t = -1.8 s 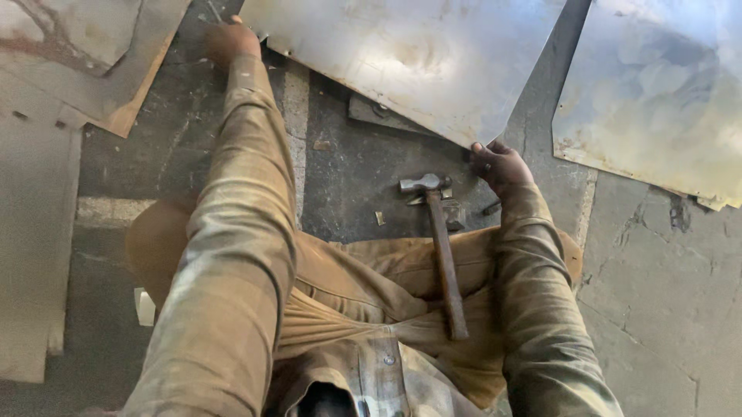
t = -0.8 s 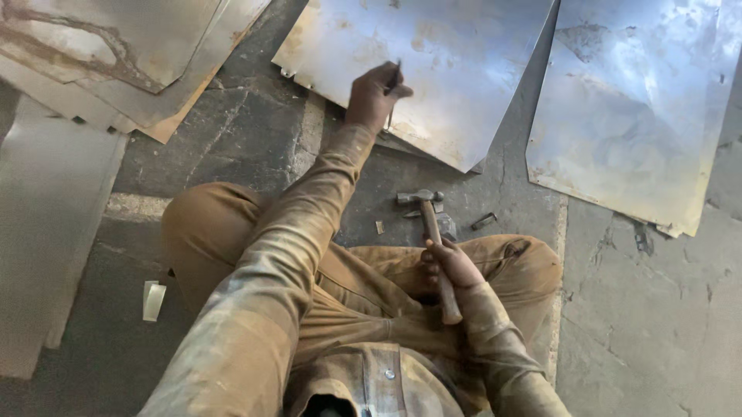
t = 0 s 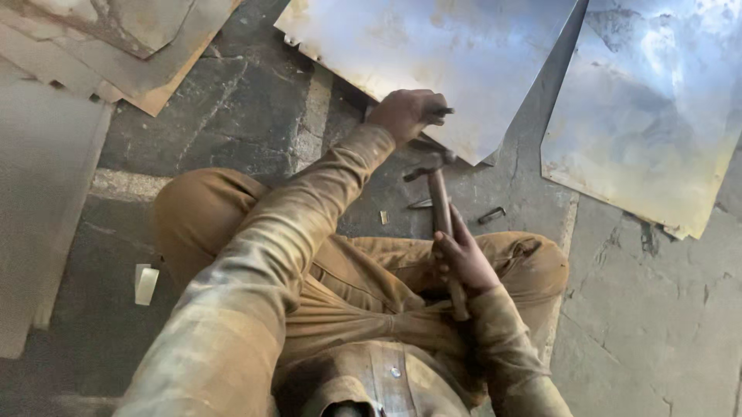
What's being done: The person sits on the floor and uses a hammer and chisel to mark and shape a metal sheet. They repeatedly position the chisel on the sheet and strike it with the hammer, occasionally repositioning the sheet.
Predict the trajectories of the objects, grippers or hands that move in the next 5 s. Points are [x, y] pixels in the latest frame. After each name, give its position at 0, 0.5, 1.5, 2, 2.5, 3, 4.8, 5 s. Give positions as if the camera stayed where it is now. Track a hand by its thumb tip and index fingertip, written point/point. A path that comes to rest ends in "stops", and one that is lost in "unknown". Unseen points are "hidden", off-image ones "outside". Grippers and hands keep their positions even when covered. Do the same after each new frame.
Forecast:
ball-peen hammer with wooden handle: [443, 222] [419, 250] [419, 250] [436, 224] [490, 140] [427, 245] stops
thin steel chisel: [434, 112] [348, 99] [374, 62] [434, 73] [427, 83] [325, 24] [337, 67] [376, 64]
metal sheet with notched corners: [441, 52] [449, 54] [405, 29] [405, 29] [405, 29] [408, 45] [558, 67] [557, 60]
left hand: [438, 93]/[435, 94] [352, 59]/[348, 62] [379, 39]/[375, 36] [439, 80]/[443, 80] [436, 92]/[435, 82] [344, 30]/[339, 30] [352, 63]/[342, 61] [377, 48]/[370, 42]
right hand: [440, 239]/[448, 208] [497, 142]/[492, 147] [433, 144]/[443, 151] [432, 227]/[436, 209] [487, 189]/[510, 139] [472, 176]/[467, 176] [457, 123]/[457, 137] [432, 225]/[433, 210]

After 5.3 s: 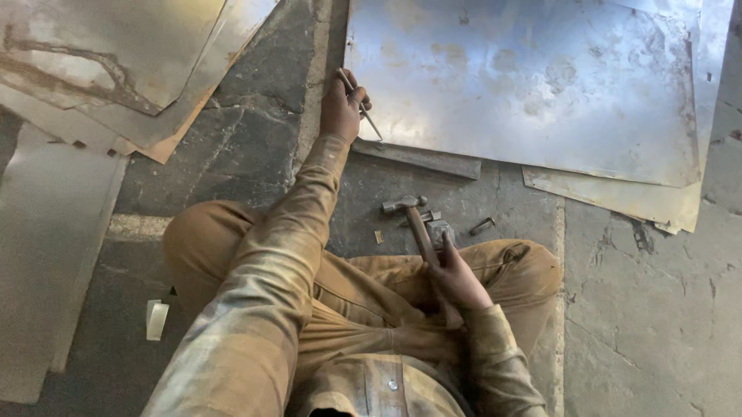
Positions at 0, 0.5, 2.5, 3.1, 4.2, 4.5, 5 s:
ball-peen hammer with wooden handle: [428, 249] [517, 146] [423, 272] [422, 260] stops
thin steel chisel: [359, 104] [419, 107] [309, 85] [363, 102] [322, 170] [295, 108] [229, 125]
metal sheet with notched corners: [522, 79] [522, 79] [522, 79] [522, 79] [460, 103] [463, 96] [410, 104]
left hand: [361, 88]/[356, 87] [425, 122]/[424, 116] [308, 63]/[306, 61] [370, 87]/[363, 85] [327, 118]/[306, 125] [298, 79]/[289, 83] [222, 90]/[215, 97]
right hand: [429, 263]/[436, 230] [509, 216]/[537, 174] [489, 183]/[476, 189] [415, 256]/[409, 249] [514, 197]/[521, 190] [548, 181]/[544, 181] [481, 178]/[482, 174]

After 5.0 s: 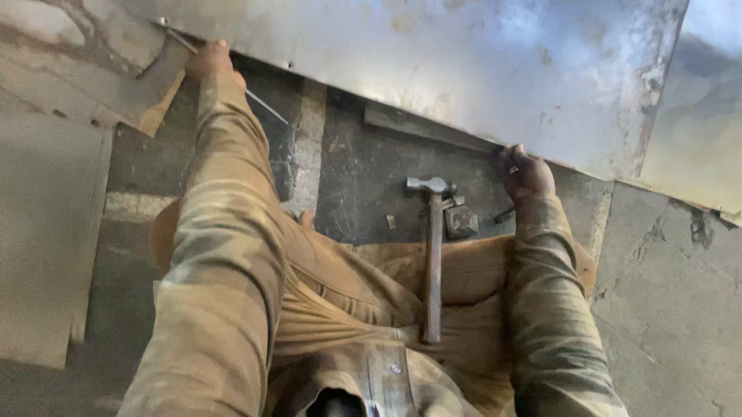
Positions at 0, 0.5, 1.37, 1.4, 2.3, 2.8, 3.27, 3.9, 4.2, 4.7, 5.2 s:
ball-peen hammer with wooden handle: [435, 247] [435, 247] [441, 231] [441, 232] [475, 212] [445, 248] [445, 248] [445, 248] [441, 241] [523, 175] [502, 176]
thin steel chisel: [228, 78] [225, 76] [378, 55] [378, 54] [439, 90] [345, 98] [275, 66] [370, 43] [381, 50] [443, 66] [417, 71]
metal sheet with notched corners: [441, 58] [430, 59] [422, 56] [422, 56] [422, 56] [440, 39] [431, 52] [419, 43] stops
left hand: [217, 35]/[211, 43] [208, 42]/[209, 44] [384, 36]/[378, 31] [386, 36]/[379, 31] [445, 79]/[444, 75] [337, 56]/[327, 67] [257, 14]/[264, 21] [371, 22]/[361, 14] [386, 31]/[382, 28] [450, 82]/[440, 75] [438, 88]/[430, 71]
right hand: [518, 146]/[519, 141] [511, 149]/[506, 151] [440, 237]/[435, 228] [440, 233]/[435, 227] [463, 237]/[476, 201] [620, 165]/[598, 160] [527, 145]/[523, 136] [478, 191]/[490, 177] [436, 267]/[444, 229] [509, 226]/[525, 186] [494, 217]/[519, 163]

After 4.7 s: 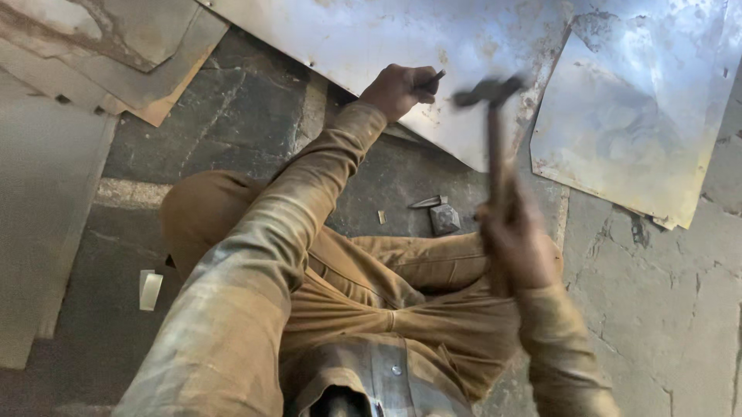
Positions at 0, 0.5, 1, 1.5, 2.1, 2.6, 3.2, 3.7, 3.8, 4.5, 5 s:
ball-peen hammer with wooden handle: [497, 168] [479, 173] [425, 254] [425, 254] [425, 254] [424, 249] [642, 147] [429, 240] [425, 250] stops
thin steel chisel: [427, 83] [406, 85] [339, 128] [305, 73] [364, 66] [381, 66] [424, 79] [376, 62] [331, 40] [339, 97] [358, 82]
metal sheet with notched corners: [423, 46] [423, 46] [417, 55] [413, 47] [415, 51] [415, 49] [415, 49] [415, 49] [416, 62] outside [467, 40]
left hand: [433, 98]/[424, 91] [424, 101]/[417, 86] [350, 81]/[340, 91] [283, 14]/[292, 21] [367, 42]/[359, 39] [395, 56]/[392, 50] [433, 90]/[428, 82] [371, 36]/[377, 34] [344, 29]/[345, 37] [356, 71]/[356, 72] [375, 94]/[362, 90]
right hand: [489, 211]/[499, 180] [473, 209]/[492, 164] [519, 168]/[509, 171] [439, 137]/[435, 138] [427, 132]/[426, 135] [417, 257]/[436, 223] [592, 133]/[671, 59] [425, 251]/[421, 226] [437, 243]/[432, 233] [517, 69]/[523, 51] [463, 112]/[458, 117]

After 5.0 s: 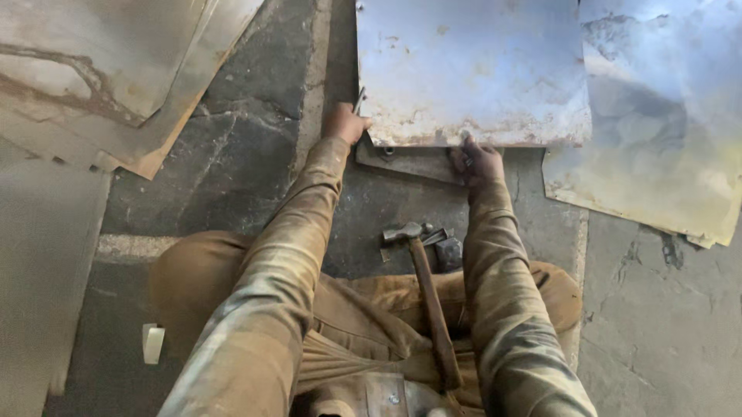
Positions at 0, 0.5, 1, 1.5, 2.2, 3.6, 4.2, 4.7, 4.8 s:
ball-peen hammer with wooden handle: [428, 292] [428, 292] [428, 292] [427, 280] [662, 242] [428, 291] stops
thin steel chisel: [357, 107] [363, 114] [362, 94] [368, 101] [416, 102] [336, 98] [284, 106] [274, 97] [292, 66]
metal sheet with notched corners: [470, 58] [476, 84] [476, 72] [476, 72] [476, 72] [454, 83] [415, 97] [413, 91] [417, 86]
left hand: [376, 118]/[362, 114] [380, 129]/[364, 128] [366, 76]/[359, 68] [368, 79]/[362, 77] [429, 115]/[420, 106] [360, 108]/[345, 104] [301, 102]/[291, 108] [291, 94]/[272, 98] [299, 78]/[299, 73]
right hand: [470, 131]/[465, 136] [478, 143]/[475, 147] [443, 239]/[447, 233] [431, 281]/[418, 272] [648, 193]/outside [519, 140]/[507, 141] [466, 152]/[460, 155] [464, 159]/[453, 168] [457, 176]/[448, 190]

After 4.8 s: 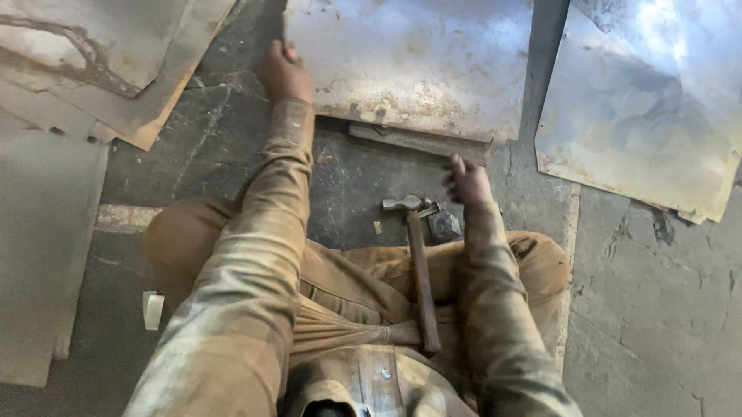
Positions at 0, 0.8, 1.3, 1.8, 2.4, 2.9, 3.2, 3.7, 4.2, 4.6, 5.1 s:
ball-peen hammer with wooden handle: [420, 261] [434, 224] [473, 156] [421, 260] [419, 269] [419, 269] [419, 269] [413, 260] [443, 220] [517, 103] [424, 250]
thin steel chisel: [285, 41] [399, 85] [407, 95] [331, 143] [255, 113] [250, 104] [228, 70] [348, 85] [412, 77] [418, 86] [383, 85]
metal sheet with notched corners: [408, 58] [393, 42] [393, 42] [406, 51] [339, 57] [339, 57] [345, 50] stops
left hand: [293, 53]/[293, 48] [414, 79]/[407, 73] [418, 106]/[410, 97] [326, 86]/[326, 99] [247, 71]/[230, 80] [248, 54]/[235, 46] [232, 46]/[228, 60] [349, 67]/[340, 62] [426, 88]/[418, 81] [423, 97]/[419, 89] [401, 80]/[398, 87]
right hand: [450, 154]/[442, 168] [427, 238]/[436, 206] [484, 204]/[499, 150] [438, 245]/[437, 247] [435, 122]/[438, 127] [425, 118]/[440, 119] [424, 115]/[435, 120] [404, 283]/[423, 244] [434, 236]/[441, 199] [506, 178]/[521, 127] [419, 258]/[417, 232]

